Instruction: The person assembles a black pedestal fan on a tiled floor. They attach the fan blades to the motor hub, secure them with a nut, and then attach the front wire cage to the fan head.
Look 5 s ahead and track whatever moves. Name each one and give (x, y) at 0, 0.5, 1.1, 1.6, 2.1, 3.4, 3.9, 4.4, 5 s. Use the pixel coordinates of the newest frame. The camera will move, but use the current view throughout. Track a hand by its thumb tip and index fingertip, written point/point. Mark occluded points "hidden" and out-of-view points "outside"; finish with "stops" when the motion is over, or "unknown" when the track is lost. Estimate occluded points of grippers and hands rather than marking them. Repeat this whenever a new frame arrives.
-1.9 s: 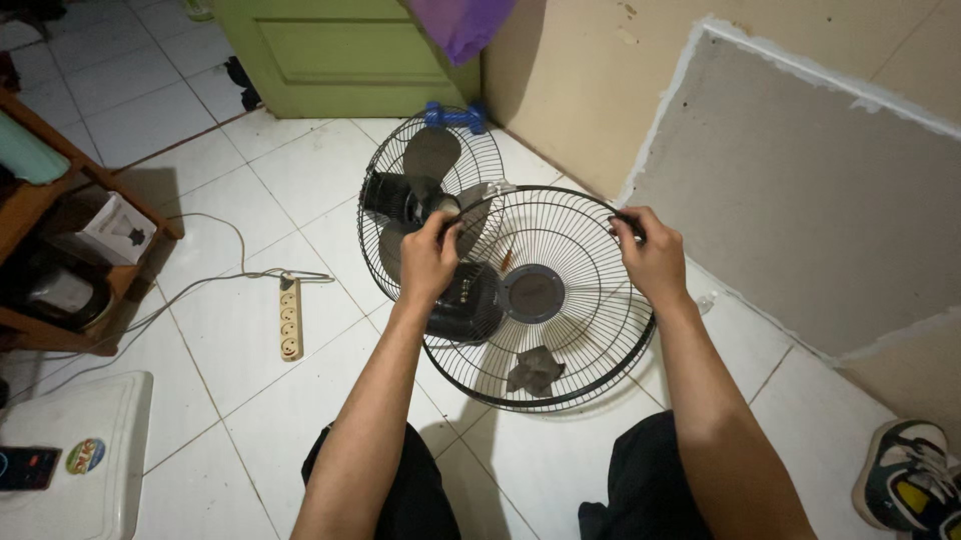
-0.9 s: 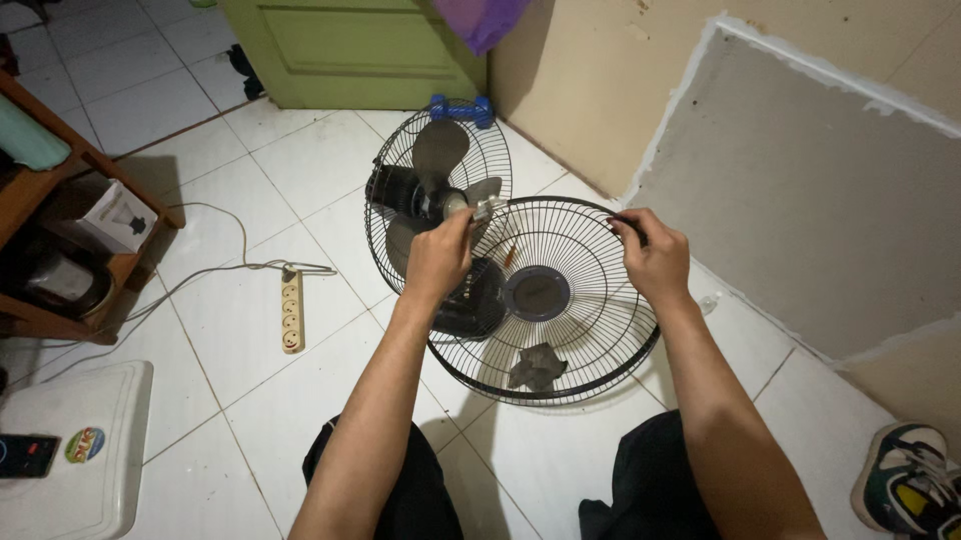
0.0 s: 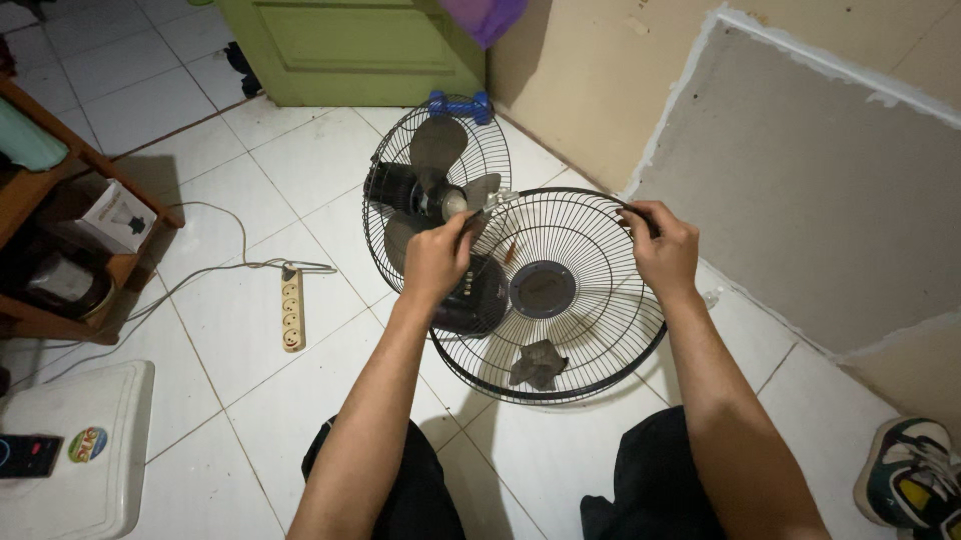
round black wire front fan cage: (545, 293) (546, 275) (541, 245) (545, 244) (540, 242) (524, 186) (497, 149) (508, 137) (534, 132)
left hand: (469, 233)/(470, 216) (455, 221)/(456, 211) (428, 210)/(432, 203) (430, 210)/(435, 202) (425, 210)/(428, 205) (397, 198)/(404, 192) (371, 193)/(381, 190) (381, 194)/(386, 184) (434, 213)/(432, 201)
right hand: (629, 210)/(628, 204) (639, 208)/(641, 199) (655, 198)/(662, 194) (662, 198)/(667, 198) (657, 203)/(668, 200) (655, 198)/(665, 202) (611, 229)/(620, 221) (626, 215)/(637, 213) (645, 217)/(651, 212)

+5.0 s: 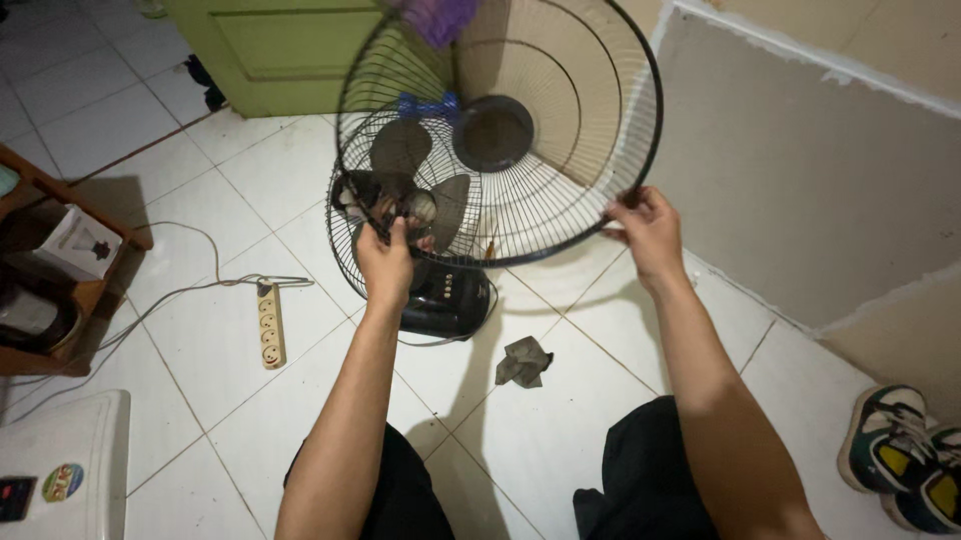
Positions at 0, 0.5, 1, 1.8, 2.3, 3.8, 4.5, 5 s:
round black wire front fan cage: (495, 126) (481, 106) (490, 112) (547, 226) (544, 272) (513, 258) (510, 272) (516, 288)
left hand: (401, 216)/(399, 204) (402, 214)/(392, 195) (410, 219)/(396, 194) (436, 245)/(435, 231) (439, 257)/(441, 232) (425, 234)/(431, 203) (443, 243)/(467, 220) (453, 251)/(471, 224)
right hand: (613, 205)/(618, 199) (592, 197)/(601, 189) (596, 202)/(606, 194) (649, 186)/(660, 172) (610, 205)/(614, 188) (616, 209)/(620, 200) (574, 241)/(581, 226) (575, 232)/(587, 227)

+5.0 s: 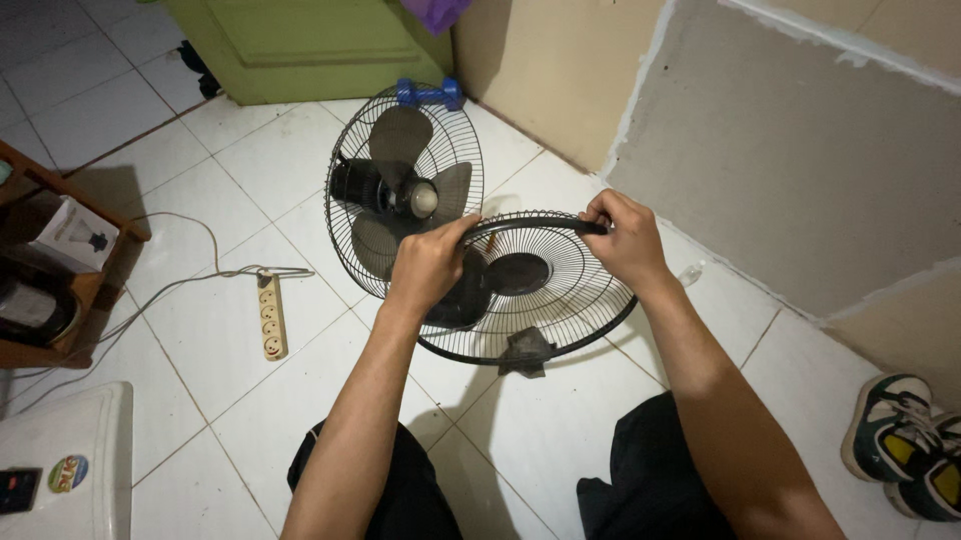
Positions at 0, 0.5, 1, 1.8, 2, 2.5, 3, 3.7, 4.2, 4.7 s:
round black wire front fan cage: (521, 280) (530, 339) (526, 323) (536, 231) (543, 244) (550, 264) (544, 260) (545, 297) (541, 295) (539, 285)
left hand: (457, 243)/(474, 216) (467, 244)/(462, 238) (454, 231)/(454, 224) (410, 203)/(403, 199) (416, 208)/(413, 212) (425, 237)/(411, 239) (424, 233)/(407, 234) (432, 244)/(412, 245) (437, 241)/(414, 235) (429, 234)/(410, 240)
right hand: (581, 223)/(593, 217) (569, 227)/(576, 222) (566, 215)/(578, 205) (654, 193)/(638, 169) (656, 198)/(637, 177) (658, 204)/(634, 184) (661, 212)/(634, 182) (645, 229)/(612, 198) (643, 229)/(610, 200) (644, 227)/(615, 194)

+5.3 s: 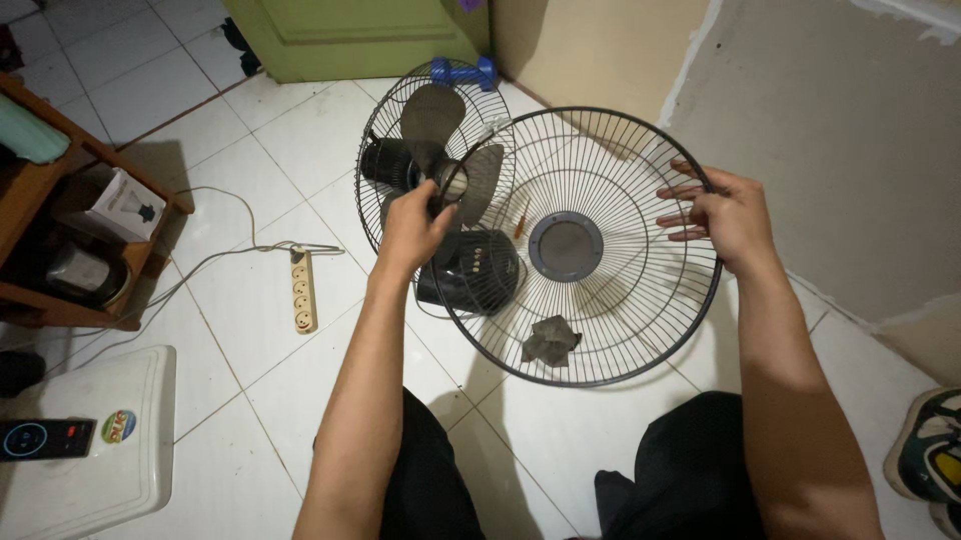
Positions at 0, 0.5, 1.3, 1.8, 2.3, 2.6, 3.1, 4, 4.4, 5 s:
round black wire front fan cage: (571, 246) (586, 214) (598, 165) (593, 144) (565, 134) (559, 135) (560, 143) (557, 161) (559, 162) (564, 169)
left hand: (454, 208)/(438, 196) (458, 219)/(438, 226) (473, 214)/(461, 218) (470, 202)/(456, 207) (451, 192)/(445, 178) (441, 193)/(436, 177) (446, 199)/(442, 181) stops
right hand: (700, 209)/(675, 165) (726, 196)/(709, 148) (740, 195)/(740, 142) (735, 190)/(747, 134) (700, 178)/(698, 159) (691, 179)/(700, 176) (698, 184)/(708, 180) (698, 185)/(701, 180) (701, 184)/(705, 181) (702, 183)/(713, 175)

